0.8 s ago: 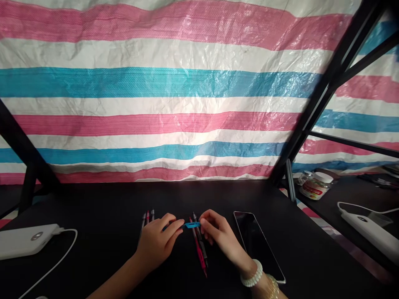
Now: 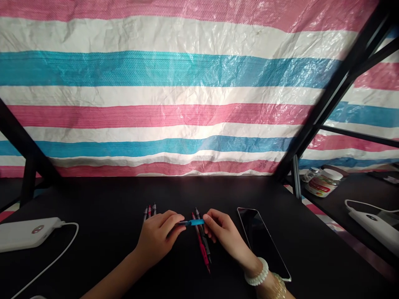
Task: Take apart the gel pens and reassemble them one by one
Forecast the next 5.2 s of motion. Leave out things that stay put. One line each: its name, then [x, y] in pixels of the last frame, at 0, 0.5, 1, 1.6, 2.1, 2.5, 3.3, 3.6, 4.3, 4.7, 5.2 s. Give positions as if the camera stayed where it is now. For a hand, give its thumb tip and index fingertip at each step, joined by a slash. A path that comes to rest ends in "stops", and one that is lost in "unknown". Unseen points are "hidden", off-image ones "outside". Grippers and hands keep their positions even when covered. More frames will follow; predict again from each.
blue gel pen: [186, 223] [184, 221] [185, 216] [181, 213] [184, 210] [188, 208] [193, 205] [192, 214] [192, 217] [189, 219] [188, 216]
left hand: [182, 223]/[183, 219] [184, 223]/[179, 216] [180, 218]/[179, 213] [171, 205]/[166, 196] [168, 204]/[165, 199] [173, 207]/[165, 214] [174, 210]/[175, 206] [179, 217]/[181, 216] [180, 218]/[180, 221] [180, 220]/[183, 221] [178, 219]/[182, 217]
right hand: [203, 212]/[207, 226] [201, 218]/[204, 221] [199, 221]/[203, 221] [201, 223]/[198, 224] [207, 216]/[204, 218] [211, 214]/[208, 214] [213, 210]/[211, 212] [218, 203]/[215, 210] [223, 202]/[221, 207] [209, 214]/[211, 213] [208, 216]/[206, 214]

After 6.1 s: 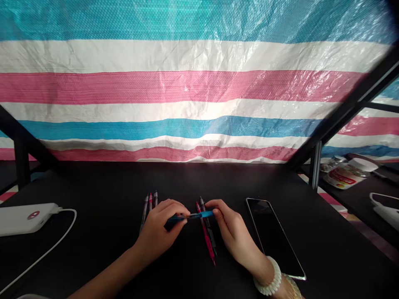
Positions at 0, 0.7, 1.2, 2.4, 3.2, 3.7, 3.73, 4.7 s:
right hand: [214, 208]/[207, 211] [212, 213]/[206, 211] [210, 216]/[205, 212] [206, 222]/[204, 221] [205, 220]/[207, 230] [206, 218]/[210, 231] [205, 218]/[208, 228] [206, 218]/[203, 219]

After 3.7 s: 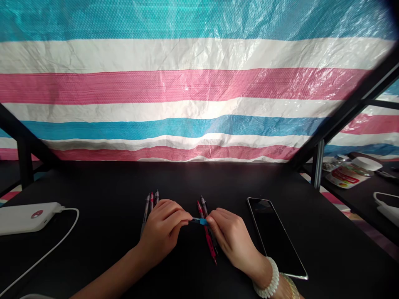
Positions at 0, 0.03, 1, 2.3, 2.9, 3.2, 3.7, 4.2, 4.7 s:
blue gel pen: [195, 220] [194, 218] [192, 215] [172, 202] [192, 229] [194, 228] [181, 229] [177, 227] [176, 225]
left hand: [184, 214]/[192, 219] [184, 214]/[192, 218] [183, 215]/[193, 208] [164, 193]/[175, 195] [185, 218]/[199, 224] [190, 216]/[191, 192] [181, 206]/[177, 192] [179, 204]/[174, 191] [176, 202]/[170, 192]
right hand: [207, 217]/[211, 230] [206, 218]/[209, 227] [207, 218]/[204, 218] [214, 210]/[210, 225] [195, 237]/[198, 243] [195, 238]/[202, 244] [200, 222]/[201, 234] [203, 218]/[203, 231] [203, 217]/[203, 231]

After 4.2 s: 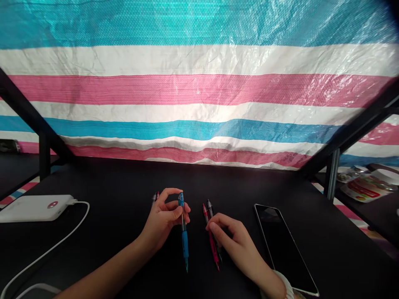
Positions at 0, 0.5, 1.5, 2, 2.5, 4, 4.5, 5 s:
blue gel pen: [184, 228] [183, 226] [174, 210] [168, 213] [169, 197] stops
pink gel pen: [211, 237] [211, 237] [211, 237] [211, 237] [208, 239] [195, 228] [194, 228] [196, 222]
left hand: [186, 206]/[181, 192] [183, 204]/[177, 192] [176, 191]/[171, 181] [173, 197]/[172, 185] [203, 238]/[212, 240] [189, 224]/[189, 235] [187, 221]/[187, 236] [194, 219]/[197, 221]
right hand: [209, 221]/[208, 234] [209, 221]/[209, 234] [208, 222]/[209, 235] [214, 218]/[212, 229] [222, 213]/[217, 219] [212, 227]/[210, 235] [209, 224]/[205, 227] [214, 214]/[220, 233]

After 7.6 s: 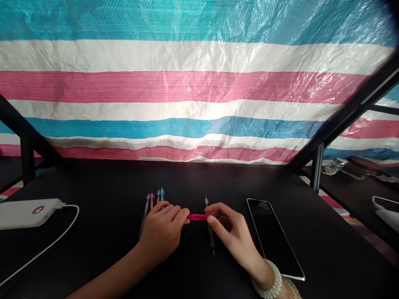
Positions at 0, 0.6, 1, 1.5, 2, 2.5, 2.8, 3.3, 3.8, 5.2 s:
pink gel pen: [188, 217] [188, 216] [187, 214] [187, 214] [188, 215] [188, 212] [187, 211] [186, 208] [186, 205] [195, 209]
left hand: [184, 213]/[189, 215] [187, 218]/[191, 210] [183, 217]/[187, 215] [181, 216]/[187, 215] [181, 214]/[187, 216] [183, 212]/[188, 211] [185, 212]/[180, 200] [178, 199]/[171, 188] [168, 194]/[165, 187] [174, 200]/[160, 208]
right hand: [206, 216]/[205, 213] [206, 211]/[210, 222] [207, 211]/[209, 219] [206, 211]/[207, 215] [207, 212]/[210, 211] [208, 207]/[210, 220] [208, 214]/[209, 213] [200, 228]/[199, 222] [206, 220]/[203, 219] [217, 215]/[215, 211]

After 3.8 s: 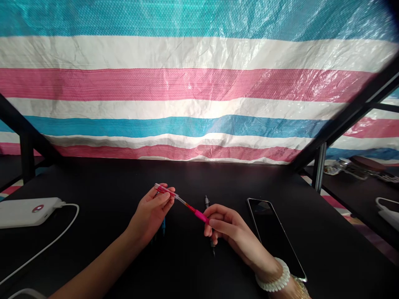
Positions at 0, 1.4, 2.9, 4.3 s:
pink gel pen: [186, 204] [195, 209] [191, 209] [190, 210]
left hand: [168, 193]/[165, 186] [174, 200]/[160, 207] [182, 210]/[174, 219] [182, 210]/[179, 217]
right hand: [207, 220]/[203, 219] [218, 215]/[216, 211] [212, 209]/[213, 209] [210, 211]/[210, 220]

